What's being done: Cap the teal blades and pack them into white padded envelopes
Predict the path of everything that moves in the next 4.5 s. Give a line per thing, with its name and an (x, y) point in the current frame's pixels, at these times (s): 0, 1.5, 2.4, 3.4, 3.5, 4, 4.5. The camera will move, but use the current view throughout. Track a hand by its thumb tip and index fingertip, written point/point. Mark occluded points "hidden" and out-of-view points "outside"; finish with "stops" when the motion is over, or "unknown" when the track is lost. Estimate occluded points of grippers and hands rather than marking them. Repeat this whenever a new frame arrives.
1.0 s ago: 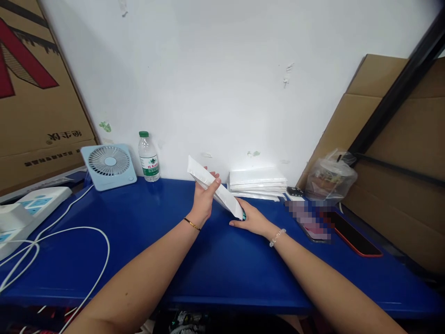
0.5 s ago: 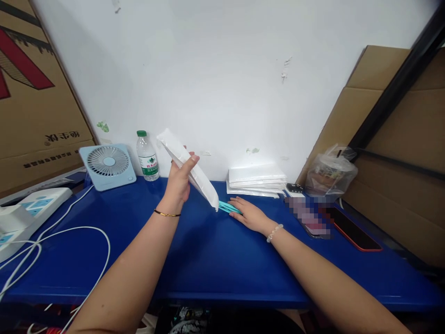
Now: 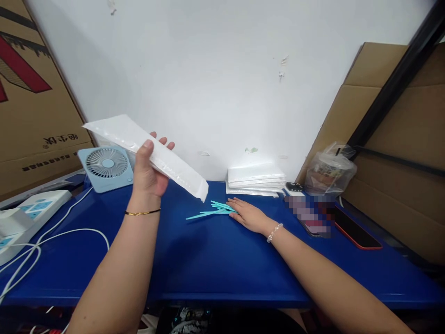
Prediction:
white padded envelope: (147, 153) (168, 203) stops
bunch of teal blades: (217, 210) (232, 221) stops
left hand: (154, 143)/(158, 135) (229, 205)/(226, 204) (226, 207)/(223, 206) (232, 208)/(230, 208) (231, 208)/(229, 209) (227, 211)/(228, 203) (233, 204)/(233, 205)
right hand: (231, 215)/(225, 203) (243, 203)/(241, 203) (249, 205)/(252, 208) (245, 208)/(247, 209) (246, 209)/(248, 210) (251, 212)/(253, 210) (247, 215)/(250, 214)

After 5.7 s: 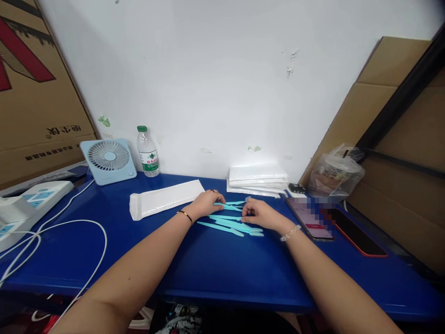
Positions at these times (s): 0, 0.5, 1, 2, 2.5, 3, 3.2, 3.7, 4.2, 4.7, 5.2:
left hand: (225, 208)/(225, 203) (224, 203)/(223, 203) (228, 208)/(227, 201) (230, 214)/(228, 211) (221, 204)/(222, 203) (231, 212)/(229, 215) (223, 203)/(222, 204) (227, 223)/(224, 221) (228, 195)/(227, 203) (229, 199)/(228, 203) (234, 202)/(232, 205)
right hand: (242, 219)/(245, 218) (251, 206)/(252, 207) (255, 235)/(256, 229) (241, 223)/(244, 222) (252, 207)/(253, 207) (247, 218)/(249, 216) (252, 206)/(253, 201) (239, 226)/(242, 227) (254, 195)/(252, 194) (255, 190)/(254, 196) (246, 194)/(246, 201)

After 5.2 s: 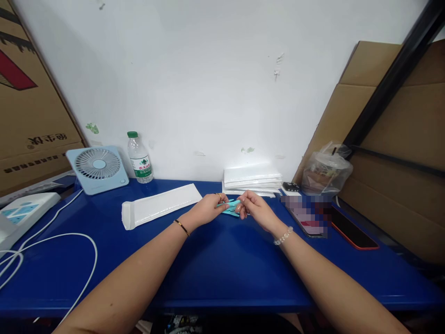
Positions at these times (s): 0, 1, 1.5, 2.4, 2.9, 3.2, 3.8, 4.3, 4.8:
left hand: (230, 205)/(227, 208) (223, 208)/(219, 212) (224, 202)/(221, 206) (227, 204)/(225, 209) (226, 215)/(224, 215) (224, 215)/(222, 217) (228, 216)/(227, 218) (219, 207)/(218, 207) (219, 202)/(219, 201)
right hand: (240, 197)/(241, 203) (249, 204)/(247, 206) (248, 197)/(245, 197) (243, 203)/(241, 201) (252, 214)/(254, 215) (252, 210)/(251, 212) (241, 216)/(237, 218) (250, 210)/(248, 207) (247, 201)/(244, 202)

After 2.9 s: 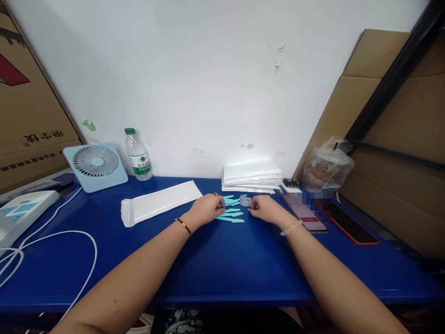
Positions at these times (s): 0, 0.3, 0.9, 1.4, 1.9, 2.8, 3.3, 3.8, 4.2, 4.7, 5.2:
left hand: (226, 211)/(223, 211) (223, 211)/(221, 214) (228, 212)/(226, 215) (218, 204)/(218, 203) (219, 199)/(218, 198) (222, 198)/(221, 197) (224, 208)/(223, 204) (219, 197)/(218, 202) (220, 196)/(219, 201) (225, 198)/(223, 202) (221, 204)/(222, 203)
right hand: (252, 211)/(253, 211) (251, 207)/(251, 209) (241, 213)/(237, 215) (249, 206)/(247, 204) (247, 198)/(243, 198) (244, 198)/(242, 198) (248, 206)/(247, 206) (249, 199)/(244, 199) (248, 189)/(250, 195) (242, 193)/(244, 200) (256, 202)/(256, 204)

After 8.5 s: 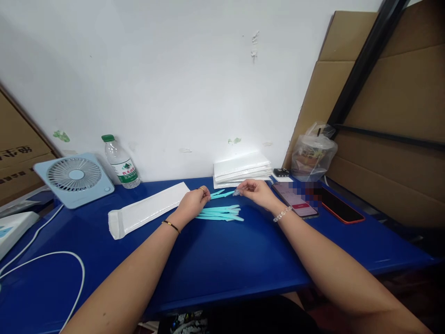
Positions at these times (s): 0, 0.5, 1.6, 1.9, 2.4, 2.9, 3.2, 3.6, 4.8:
bunch of teal blades: (220, 212) (220, 212) (220, 212) (220, 212) (220, 212) (219, 211) (221, 208) (220, 215) (236, 192)
left hand: (209, 197)/(208, 199) (211, 201)/(210, 200) (215, 202)/(213, 204) (206, 197)/(207, 195) (206, 197)/(206, 201) (208, 198)/(209, 202) (218, 216)/(216, 197) (215, 221)/(216, 215) (206, 204)/(203, 192)
right hand: (238, 192)/(238, 190) (243, 195)/(239, 191) (231, 199)/(230, 201) (239, 193)/(234, 192) (235, 194)/(233, 197) (231, 196)/(231, 200) (226, 213)/(225, 198) (231, 220)/(226, 215) (238, 181)/(240, 187)

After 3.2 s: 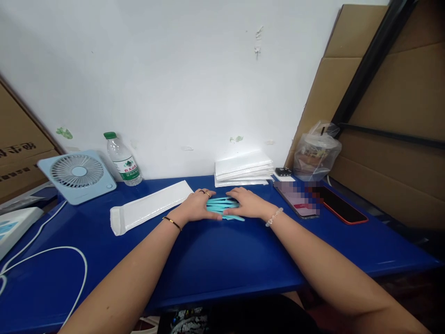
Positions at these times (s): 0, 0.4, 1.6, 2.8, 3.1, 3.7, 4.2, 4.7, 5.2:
white padded envelope: (152, 206) (152, 206) (152, 206) (213, 186) (208, 194) (211, 196) (216, 191) (208, 188) (211, 191)
bunch of teal blades: (222, 206) (223, 212) (248, 186) (253, 191) (252, 192) (251, 188) (274, 152) (220, 155) hidden
left hand: (219, 214)/(217, 196) (216, 219)/(217, 213) (207, 202)/(204, 190) (196, 182)/(169, 159) (208, 210)/(213, 177) (218, 213)/(220, 180) (219, 205)/(217, 177) (216, 192)/(207, 170) (205, 190)/(210, 172)
right hand: (227, 211)/(226, 196) (231, 218)/(227, 213) (240, 180)/(241, 186) (238, 186)/(252, 190) (235, 192)/(246, 192) (235, 194)/(236, 186) (277, 135)/(266, 149) (206, 152)/(209, 153) (200, 151)/(196, 144)

